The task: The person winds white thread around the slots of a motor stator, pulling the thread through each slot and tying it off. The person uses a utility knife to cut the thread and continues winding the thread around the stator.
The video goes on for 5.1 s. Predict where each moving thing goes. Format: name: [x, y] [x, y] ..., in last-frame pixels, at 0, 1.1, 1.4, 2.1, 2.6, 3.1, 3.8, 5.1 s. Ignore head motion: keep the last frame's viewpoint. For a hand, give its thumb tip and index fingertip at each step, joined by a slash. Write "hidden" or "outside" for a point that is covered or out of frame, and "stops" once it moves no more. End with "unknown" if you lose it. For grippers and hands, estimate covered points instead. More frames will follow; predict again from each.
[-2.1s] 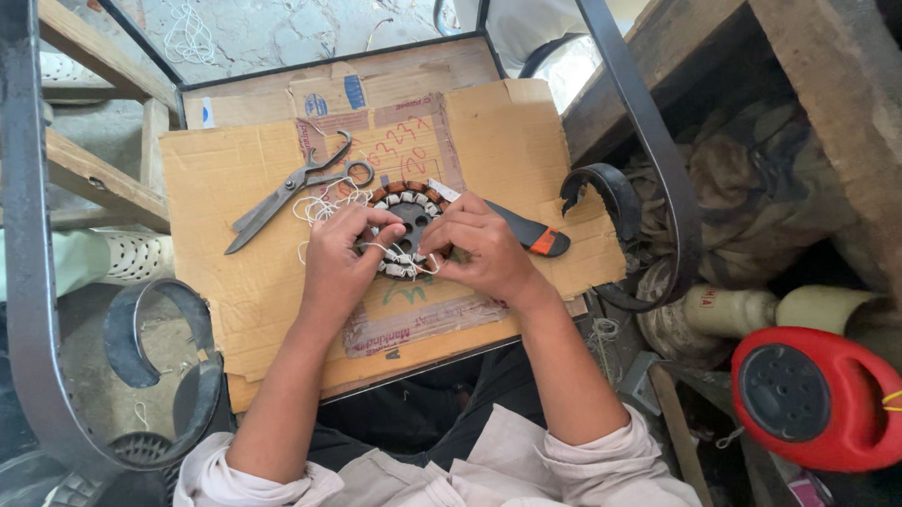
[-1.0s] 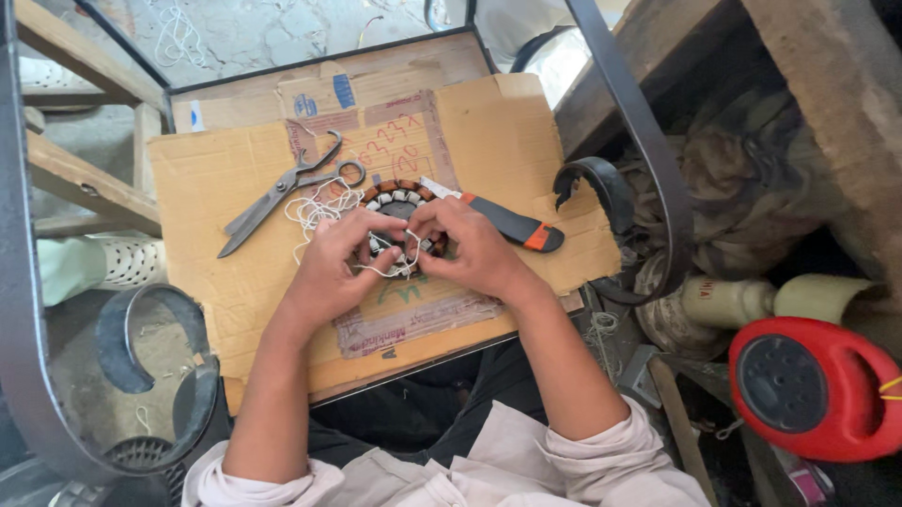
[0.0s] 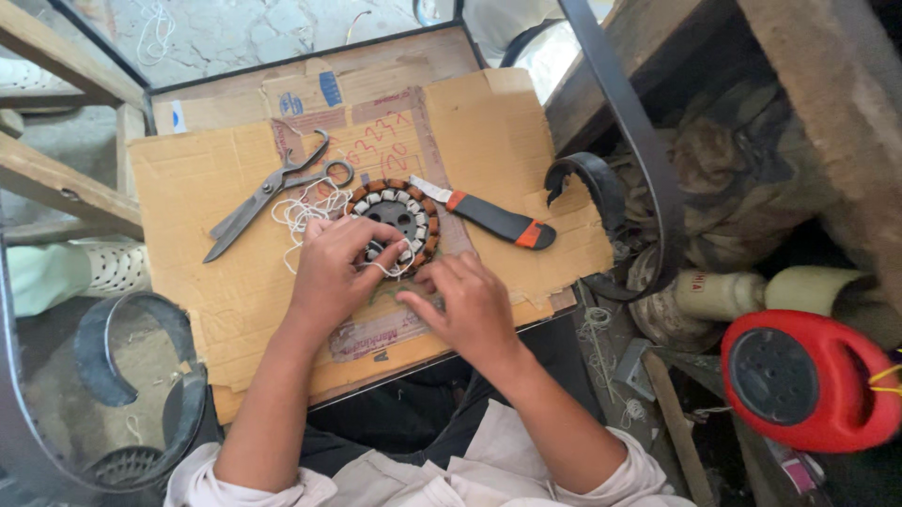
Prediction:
white thread: [316, 220] [375, 238] [389, 252] [416, 329] [405, 334] [403, 315] [406, 327] [432, 380]
left hand: [402, 250]/[391, 243] [357, 245]/[385, 223] [382, 258]/[413, 233] [382, 264]/[418, 238] [360, 258]/[421, 231] [349, 244]/[419, 222] [348, 241]/[407, 206] [412, 283]/[408, 270]
right hand: [403, 298]/[423, 285] [440, 343]/[456, 334] [415, 333]/[421, 329] [442, 414]/[440, 408] [420, 356]/[425, 350] [413, 318]/[421, 310] [415, 358]/[423, 352] [492, 500]/[507, 480]

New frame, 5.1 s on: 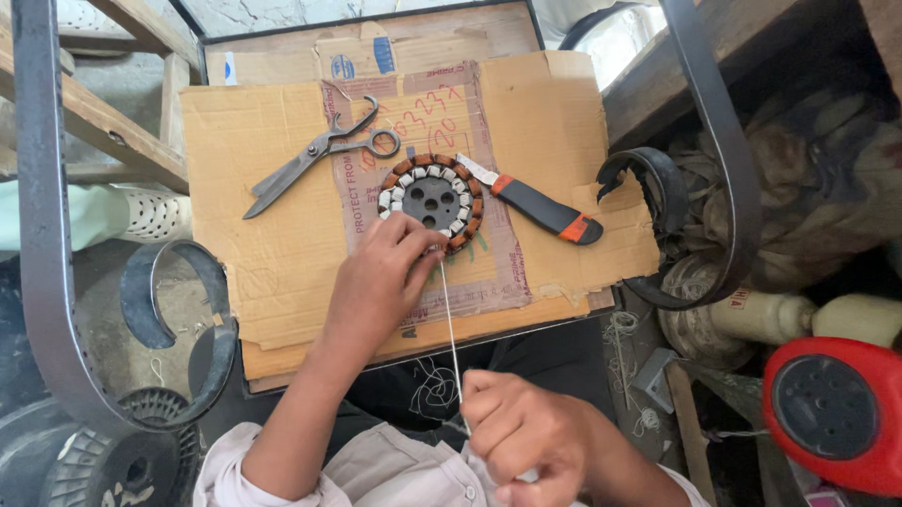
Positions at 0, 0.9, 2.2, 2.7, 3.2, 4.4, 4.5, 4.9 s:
white thread: [454, 359] [499, 310] [481, 319] [511, 282] [510, 275] [505, 285] [510, 276] [461, 267]
left hand: [441, 258]/[438, 244] [460, 260]/[458, 238] [424, 378]/[432, 348] [488, 359]/[483, 297] [494, 315]/[487, 282] [494, 348]/[485, 303] [498, 315]/[492, 305] [429, 249]/[433, 265]
right hand: [505, 488]/[523, 470] [540, 331]/[540, 328] [603, 203]/[577, 231] [559, 236]/[542, 253] [544, 253]/[528, 269] [536, 258]/[530, 274] [538, 254]/[531, 270] [579, 210]/[561, 225]

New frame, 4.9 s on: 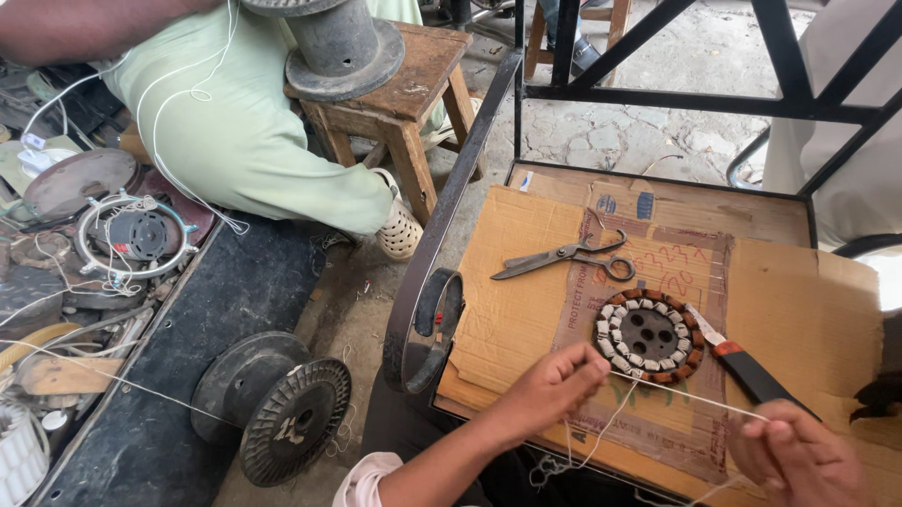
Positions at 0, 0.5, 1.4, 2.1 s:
white thread: [620, 408] [674, 420] [614, 452] [595, 443]
left hand: [605, 372]/[599, 389] [682, 452]/[679, 404] [588, 477]/[595, 436] [657, 392]/[646, 374]
right hand: [777, 424]/[748, 429] [720, 424]/[700, 432] [741, 452]/[716, 451] [653, 391]/[659, 377]

